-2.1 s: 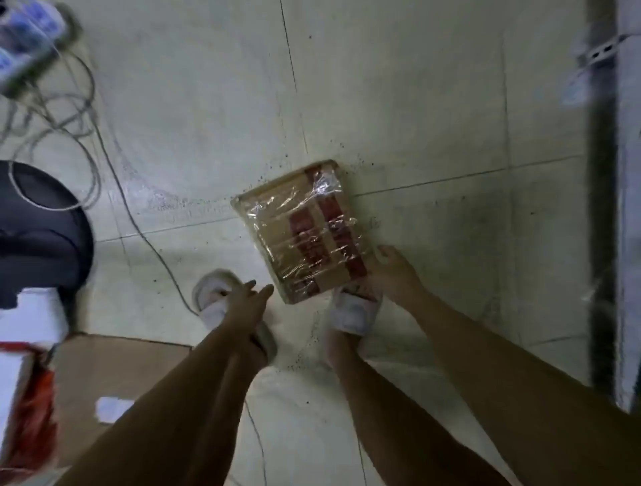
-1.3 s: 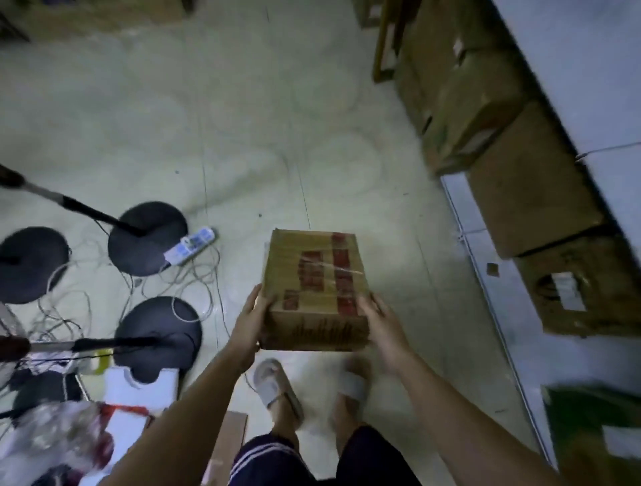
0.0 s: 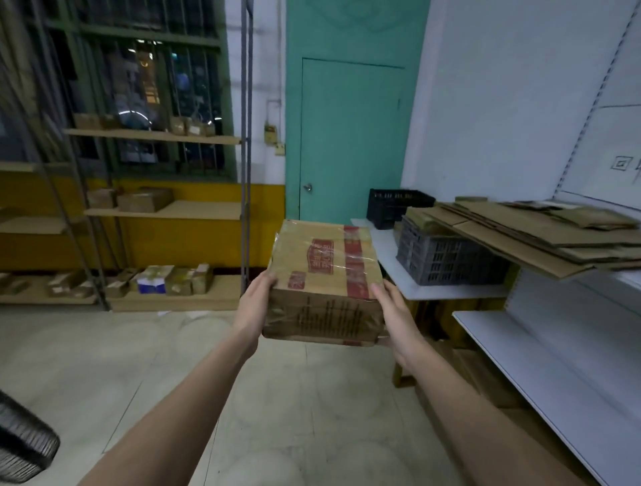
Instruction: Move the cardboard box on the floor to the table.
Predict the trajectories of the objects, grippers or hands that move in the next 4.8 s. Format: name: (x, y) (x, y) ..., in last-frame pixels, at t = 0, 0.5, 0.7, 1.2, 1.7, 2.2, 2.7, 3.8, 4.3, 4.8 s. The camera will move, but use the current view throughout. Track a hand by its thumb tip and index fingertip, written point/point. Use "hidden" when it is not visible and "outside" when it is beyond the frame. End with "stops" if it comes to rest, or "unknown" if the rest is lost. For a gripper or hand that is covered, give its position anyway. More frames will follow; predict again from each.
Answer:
cardboard box with red tape: (324, 283) (318, 242) (314, 230) (297, 210) (304, 195) (323, 190) (338, 205) (377, 222) (380, 214) (381, 191)
left hand: (274, 272)/(288, 279) (287, 235)/(294, 230) (287, 222)/(292, 220) (278, 202)/(272, 204) (289, 189)/(286, 190) (311, 185)/(310, 183) (329, 199)/(331, 199) (371, 218)/(376, 218) (371, 210)/(375, 213) (383, 183)/(389, 183)
right hand: (373, 281)/(376, 278) (349, 240)/(352, 241) (342, 228)/(345, 231) (317, 206)/(318, 210) (318, 193)/(322, 197) (336, 189)/(339, 197) (346, 208)/(346, 211) (379, 223)/(380, 229) (385, 218)/(383, 220) (388, 192)/(385, 194)

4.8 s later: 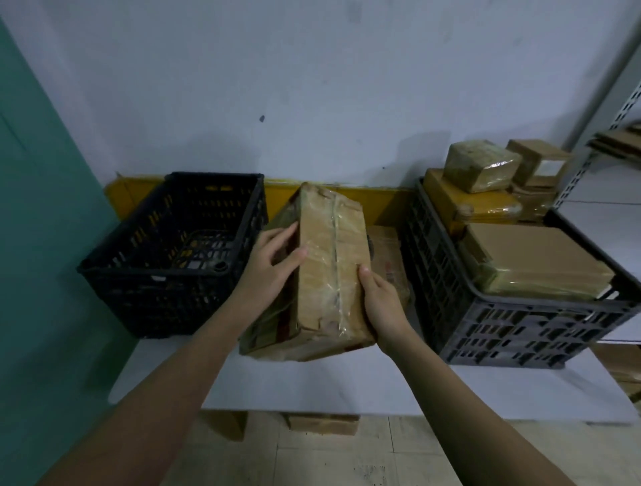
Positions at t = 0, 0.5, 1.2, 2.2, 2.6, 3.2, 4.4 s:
cardboard box with red tape: (312, 273) (315, 184) (313, 221) (336, 191) (298, 168) (186, 189) (197, 227)
left hand: (306, 246)/(298, 222) (322, 205)/(248, 192) (271, 197)/(256, 190) (298, 202)/(291, 179) (216, 170)/(218, 165) (112, 222)/(109, 216) (147, 240)/(123, 215)
right hand: (363, 263)/(346, 272) (312, 235)/(334, 195) (356, 217)/(370, 203) (366, 217)/(386, 193) (329, 181)/(348, 167) (207, 178)/(228, 162) (181, 248)/(201, 230)

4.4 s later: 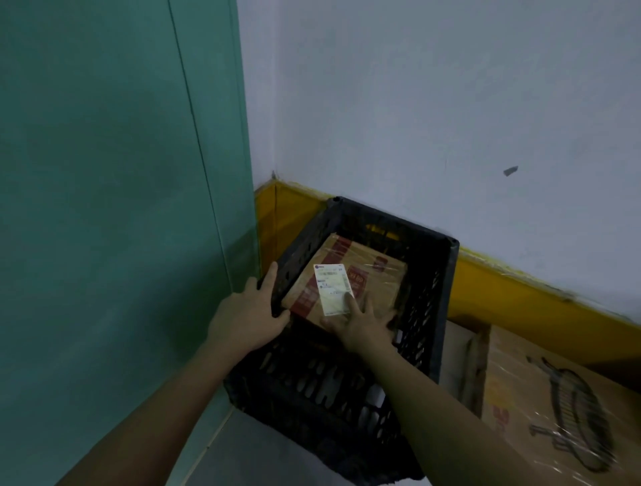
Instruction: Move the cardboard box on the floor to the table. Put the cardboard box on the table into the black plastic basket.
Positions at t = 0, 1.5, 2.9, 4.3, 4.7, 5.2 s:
cardboard box with red tape: (346, 286) (540, 442) stops
flat cardboard box with grill drawing: (556, 416) (578, 457) (570, 472) outside outside (612, 468)
left hand: (292, 307)/(274, 258) (562, 455)/(532, 428) outside/(573, 451) outside/(588, 407) (600, 477)/(476, 400) (615, 481)/(522, 387)
right hand: (323, 318)/(349, 292) outside outside outside outside outside

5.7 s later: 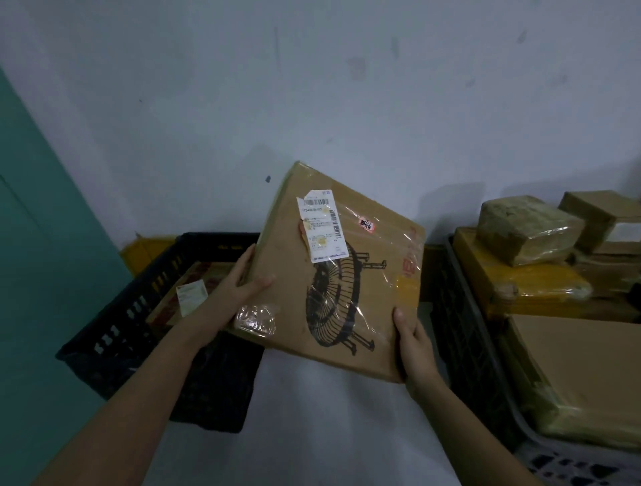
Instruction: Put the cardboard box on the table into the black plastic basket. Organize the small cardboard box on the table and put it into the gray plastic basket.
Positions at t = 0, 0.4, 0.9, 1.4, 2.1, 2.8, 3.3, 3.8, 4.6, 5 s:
flat cardboard box with grill drawing: (330, 276) (314, 274) (280, 244) (141, 237) (179, 297) (176, 303) stops
small tape-wrapped box: (528, 229) (528, 229) (528, 229) (528, 229) (528, 229) (528, 229) (528, 229) (528, 229) (511, 226) (509, 223)
left hand: (276, 274)/(259, 244) (255, 284)/(238, 245) (200, 259)/(191, 224) (23, 252)/(33, 240) (98, 272)/(107, 269) (156, 250)/(161, 231) (272, 219)/(279, 204) (465, 224)/(446, 198) (579, 245)/(560, 204) (566, 244)/(558, 206)
right hand: (396, 312)/(396, 313) (383, 306)/(382, 304) (372, 278)/(359, 279) (228, 304)/(239, 306) (220, 305)/(227, 313) (223, 288)/(254, 280) (322, 238)/(345, 234) (528, 217)/(533, 212) (595, 215)/(616, 198) (589, 209)/(609, 193)

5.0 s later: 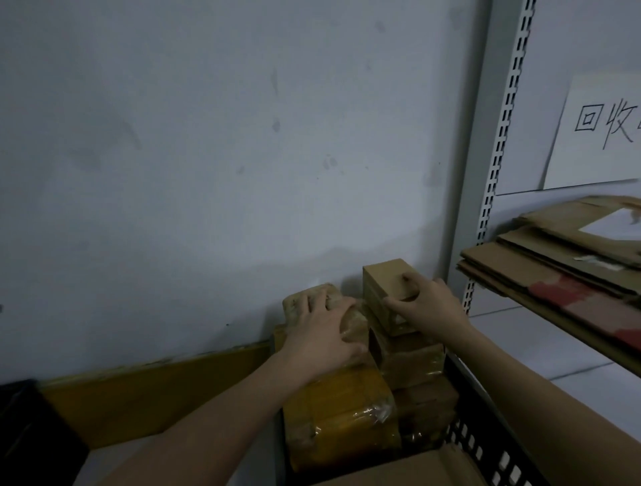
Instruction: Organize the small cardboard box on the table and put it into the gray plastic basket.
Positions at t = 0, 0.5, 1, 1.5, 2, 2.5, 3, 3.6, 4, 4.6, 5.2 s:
small tape-wrapped box: (322, 316) (226, 320) (97, 425) outside outside (89, 471) (97, 456) (86, 462) stops
small brown box with white label: (395, 295) (288, 283) (163, 372) outside outside (129, 466) (134, 449) (139, 469) stops
plain medium cardboard box: (411, 473) (411, 473) (411, 473) (411, 473) (411, 473) (411, 473) (411, 473) (411, 473) (411, 473) (411, 473) outside
left hand: (366, 344)/(356, 296) (262, 337)/(250, 291) (108, 445)/(120, 394) outside outside outside/(97, 470) outside/(102, 461) (99, 453)/(102, 432) (145, 411)/(143, 380) (335, 469)/(321, 421) outside/(290, 466)
right hand: (382, 297)/(400, 272) (275, 289)/(300, 256) (138, 383)/(178, 343) outside/(163, 481) outside outside/(138, 456) (134, 475)/(144, 440) (139, 439)/(156, 419) (162, 407)/(182, 378) (372, 414)/(374, 379) (456, 476)/outside

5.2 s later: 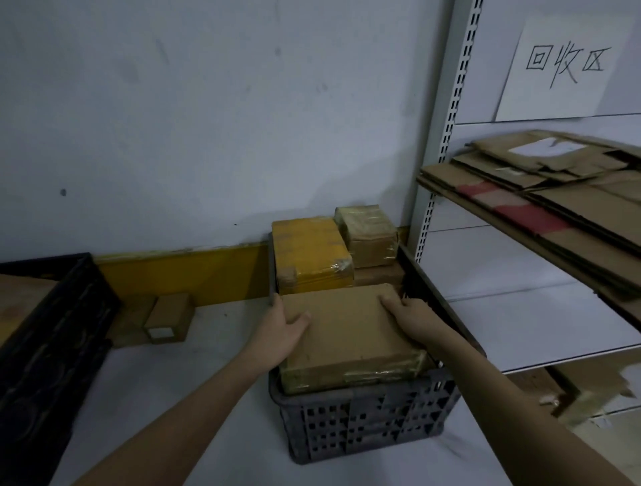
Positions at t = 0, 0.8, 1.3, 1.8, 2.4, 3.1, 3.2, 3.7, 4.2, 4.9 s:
plain medium cardboard box: (348, 335) (323, 246) (304, 219) (259, 240) (202, 255) (161, 276) (147, 279) (151, 351) (185, 375) (196, 316)
yellow taped box: (311, 253) (311, 253) (311, 253) (311, 253) (315, 263) (313, 231) (306, 216) (232, 259) (249, 309) (246, 302)
left hand: (310, 306)/(278, 286) (260, 223)/(248, 216) (245, 227)/(229, 227) (218, 236)/(219, 234) (162, 256)/(165, 255) (119, 280)/(126, 280) (111, 282)/(124, 288) (119, 353)/(131, 375) (153, 381)/(160, 383) (186, 348)/(190, 332)
right hand: (381, 292)/(387, 310) (416, 212)/(396, 230) (329, 221)/(348, 218) (299, 219)/(304, 228) (329, 249)/(357, 257) (336, 224)/(354, 231) (333, 213)/(348, 223) (242, 250)/(264, 240) (242, 300)/(246, 289) (245, 304)/(246, 291)

